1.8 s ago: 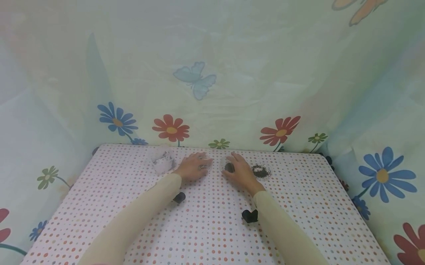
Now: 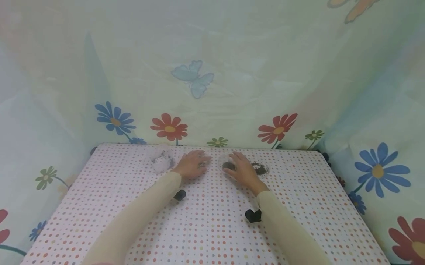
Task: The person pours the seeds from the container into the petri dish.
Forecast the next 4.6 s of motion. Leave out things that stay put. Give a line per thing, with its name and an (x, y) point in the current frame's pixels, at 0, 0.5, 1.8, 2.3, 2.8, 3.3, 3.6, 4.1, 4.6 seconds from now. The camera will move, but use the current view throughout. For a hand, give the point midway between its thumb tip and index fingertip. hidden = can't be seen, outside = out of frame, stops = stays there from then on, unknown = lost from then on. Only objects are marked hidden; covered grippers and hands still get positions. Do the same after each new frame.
left hand: (217, 163) (219, 163) (243, 166) (246, 168) stops
right hand: (236, 162) (242, 165) (264, 180) (267, 186) (267, 192) (266, 198) (266, 198) (268, 192) (268, 184)

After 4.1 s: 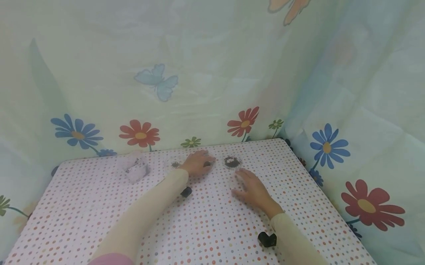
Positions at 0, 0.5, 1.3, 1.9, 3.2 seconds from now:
right hand: (244, 181) (242, 174) (239, 165) (236, 162) unknown

